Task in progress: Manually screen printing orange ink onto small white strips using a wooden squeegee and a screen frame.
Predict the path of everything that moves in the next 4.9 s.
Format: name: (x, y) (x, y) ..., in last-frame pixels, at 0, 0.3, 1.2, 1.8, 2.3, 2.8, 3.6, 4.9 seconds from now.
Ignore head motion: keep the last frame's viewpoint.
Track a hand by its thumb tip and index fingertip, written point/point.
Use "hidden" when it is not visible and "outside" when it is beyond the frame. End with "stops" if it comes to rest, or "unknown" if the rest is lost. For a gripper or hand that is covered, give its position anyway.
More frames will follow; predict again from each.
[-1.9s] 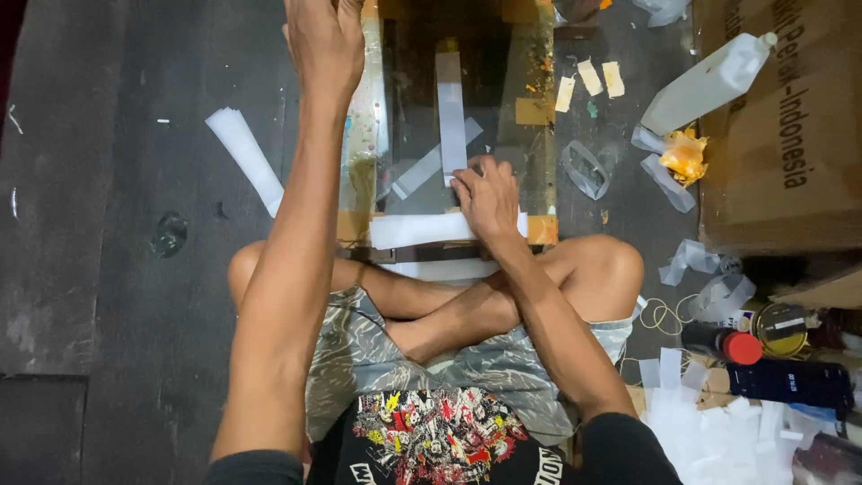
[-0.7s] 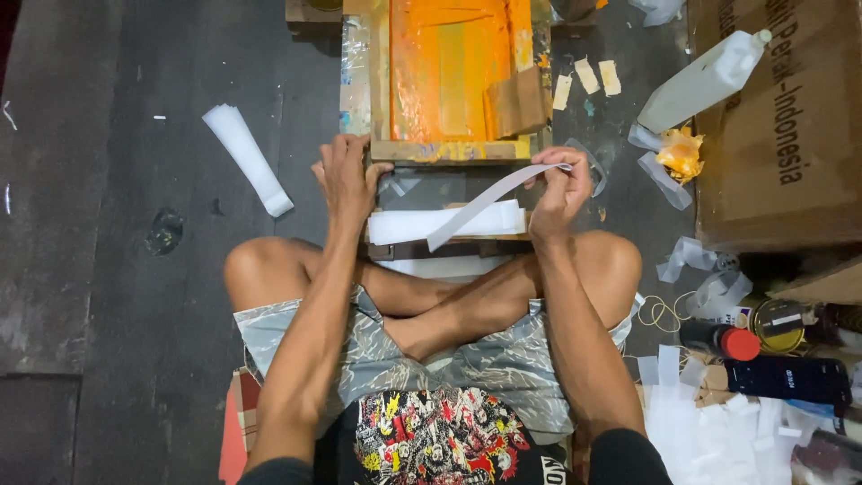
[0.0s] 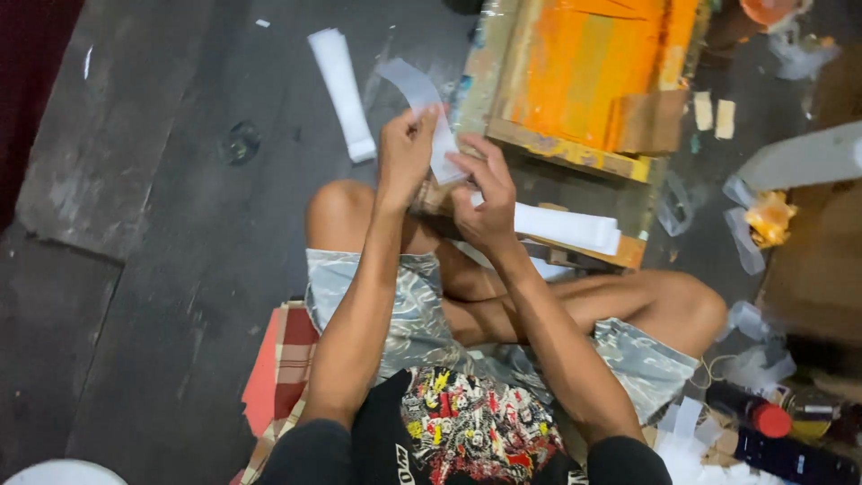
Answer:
wooden screen frame with orange ink: (593, 65) (593, 65) (593, 65) (593, 65) (593, 65) (593, 65) (593, 65) (598, 84)
translucent white strip: (427, 119) (359, 78) (362, 93) (364, 88) (366, 87) (366, 87) (390, 96) (390, 96)
translucent white strip: (545, 224) (545, 224) (545, 224) (545, 224) (545, 224) (545, 224) (545, 224) (581, 218)
left hand: (431, 108)/(441, 131) (363, 82)/(366, 85) (362, 95)/(358, 99) (363, 90)/(355, 90) (366, 98)/(356, 95) (367, 100)/(360, 97) (523, 213)/(530, 174) (501, 134)/(505, 110)
right hand: (459, 177)/(445, 155) (392, 133)/(399, 110) (389, 121)/(387, 118) (386, 115)/(380, 104) (386, 119)/(382, 99) (386, 113)/(384, 101) (567, 214)/(576, 189) (685, 225)/(667, 215)

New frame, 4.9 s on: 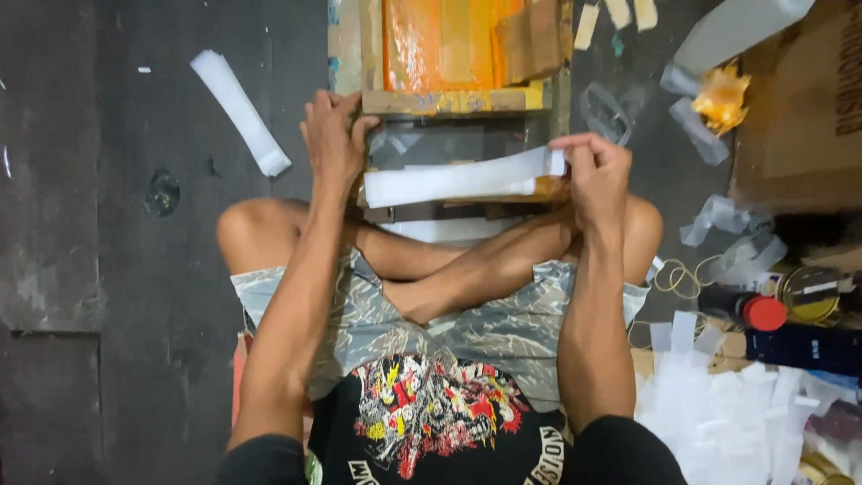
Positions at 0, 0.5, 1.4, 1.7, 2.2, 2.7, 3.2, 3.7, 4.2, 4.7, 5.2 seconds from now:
wooden screen frame with orange ink: (455, 30) outside outside outside outside outside outside outside outside outside outside
translucent white strip: (467, 178) (461, 83) (461, 43) (462, 44) (460, 41) (459, 43) (460, 43) (459, 45) (454, 50) hidden hidden
left hand: (370, 118)/(365, 92) outside outside outside outside outside outside outside outside (377, 105)/(365, 87) (409, 115)/(380, 78)
right hand: (575, 151)/(554, 146) (525, 160)/(533, 120) (441, 141)/(462, 113) (446, 142)/(464, 114) (442, 138)/(461, 99) (440, 140)/(457, 105) (440, 138)/(458, 104) (441, 138)/(457, 104) (458, 158)/(454, 140) (465, 151)/(458, 141) (511, 120)/(502, 112)

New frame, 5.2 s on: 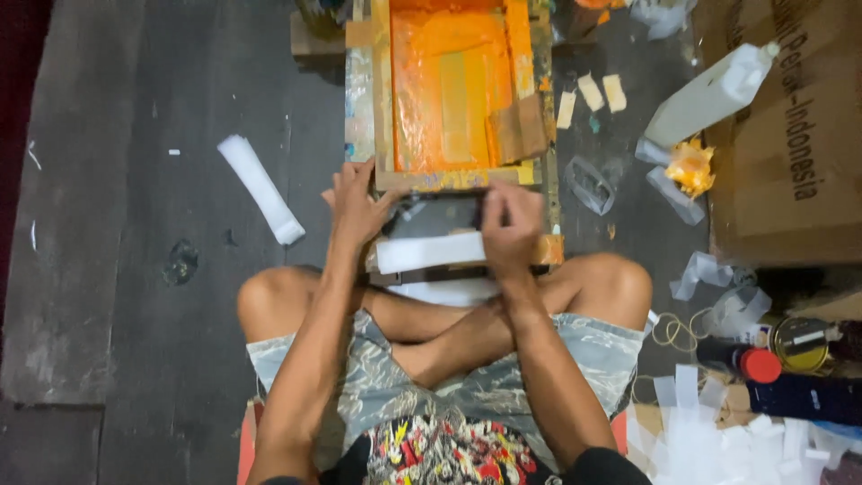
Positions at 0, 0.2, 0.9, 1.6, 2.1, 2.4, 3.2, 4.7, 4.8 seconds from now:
wooden screen frame with orange ink: (455, 89) (459, 119) (424, 93) stops
wooden squeegee: (520, 129) (520, 129) (393, 17) (394, 131) (388, 42) (381, 119) (388, 43) (373, 90) (385, 108)
left hand: (407, 188)/(382, 159) (411, 142)/(380, 141) (396, 132)/(379, 126) (393, 127)/(374, 115) (399, 134)/(381, 128) (395, 115)/(372, 106) (397, 135)/(378, 132) (391, 115)/(375, 111) (390, 114)/(372, 108)
right hand: (495, 191)/(487, 184) (525, 170)/(557, 155) (454, 94)/(453, 79) (474, 186)/(458, 162) (458, 102)/(449, 95) (458, 167)/(454, 150) (455, 106)/(452, 85) (456, 155)/(449, 134) (465, 172)/(453, 144)

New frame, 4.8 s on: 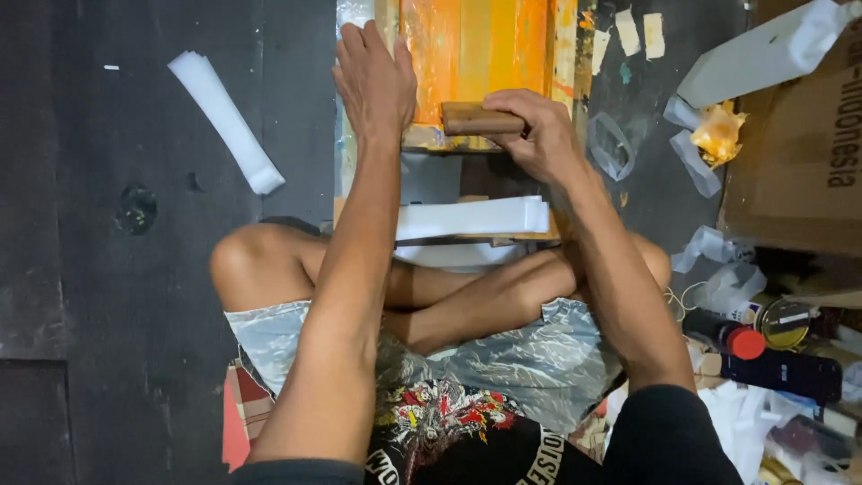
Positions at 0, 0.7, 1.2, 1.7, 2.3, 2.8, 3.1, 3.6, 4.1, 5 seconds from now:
wooden squeegee: (482, 120) (481, 6) (480, 129) (486, 5) (480, 126) (487, 11) (484, 33) (475, 134) (475, 6) (480, 11)
left hand: (399, 42)/(375, 30) (398, 70)/(381, 66) (395, 48)/(372, 35) (399, 65)/(377, 56) (392, 46)/(371, 32) (395, 67)/(381, 71) (398, 57)/(377, 53) (393, 49)/(367, 39) (392, 61)/(377, 63) (395, 76)/(380, 69)
right hand: (492, 137)/(485, 102) (490, 27)/(484, 2) (497, 145)/(486, 113) (506, 17)/outside (509, 141)/(488, 109) (513, 36)/outside (503, 43)/(483, 25) (500, 144)/(478, 128) (497, 25)/outside (505, 34)/(489, 3)

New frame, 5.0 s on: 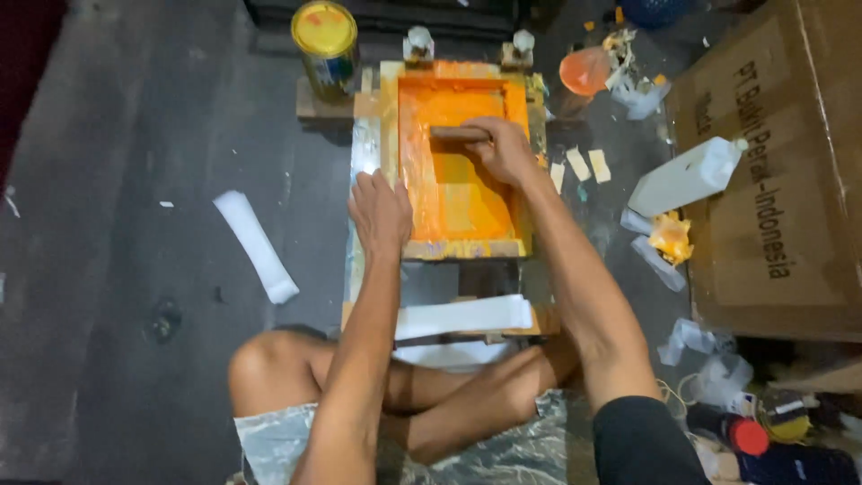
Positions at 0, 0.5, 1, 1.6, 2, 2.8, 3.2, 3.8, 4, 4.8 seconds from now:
wooden squeegee: (461, 135) (462, 213) (461, 157) (460, 210) (464, 184) (461, 207) (463, 195) (454, 165) (459, 190) (454, 162)
left hand: (398, 184)/(385, 179) (395, 161)/(375, 156) (397, 186)/(377, 180) (399, 171)/(385, 136) (422, 198)/(419, 169) (430, 217)/(432, 198) (432, 204)/(437, 184) (423, 165)/(430, 153) (428, 196)/(430, 186) (420, 165)/(427, 157)
right hand: (482, 149)/(467, 129) (482, 209)/(457, 205) (487, 165)/(468, 149) (483, 223)/(464, 199) (487, 190)/(468, 174) (468, 211)/(467, 198) (473, 202)/(470, 185) (471, 172)/(463, 158) (469, 195)/(468, 182) (474, 170)/(472, 150)

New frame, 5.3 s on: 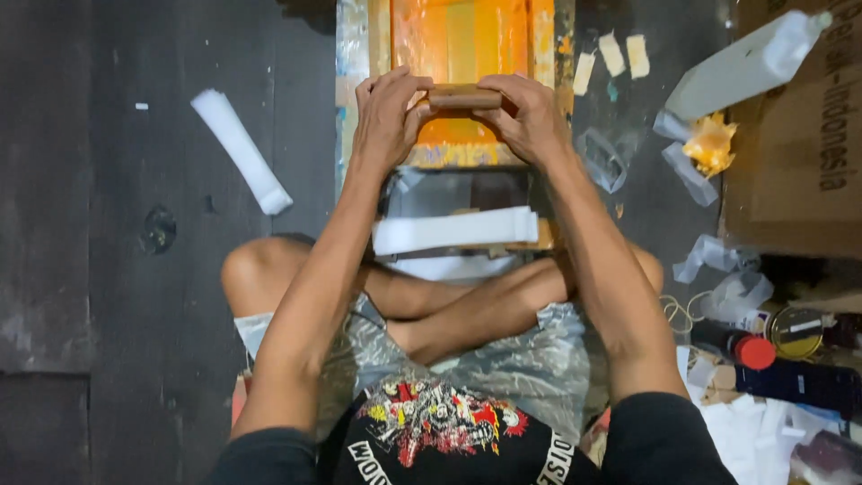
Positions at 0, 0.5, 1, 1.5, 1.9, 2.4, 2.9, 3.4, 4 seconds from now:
wooden squeegee: (465, 98) (468, 101) (465, 60) (466, 104) (465, 74) (466, 69) (469, 104) (469, 70) (466, 129)
left hand: (429, 111)/(429, 87) (431, 110)/(439, 92) (434, 63)/(437, 44) (431, 117)/(434, 92) (429, 81)/(440, 60) (432, 71)/(435, 57) (434, 114)/(438, 91) (431, 76)/(441, 59) (428, 139)/(434, 119)
right hand: (474, 110)/(480, 84) (487, 101)/(480, 89) (488, 69)/(485, 40) (482, 113)/(484, 85) (498, 81)/(485, 60) (488, 75)/(487, 51) (492, 114)/(489, 85) (496, 76)/(482, 61) (495, 139)/(488, 116)

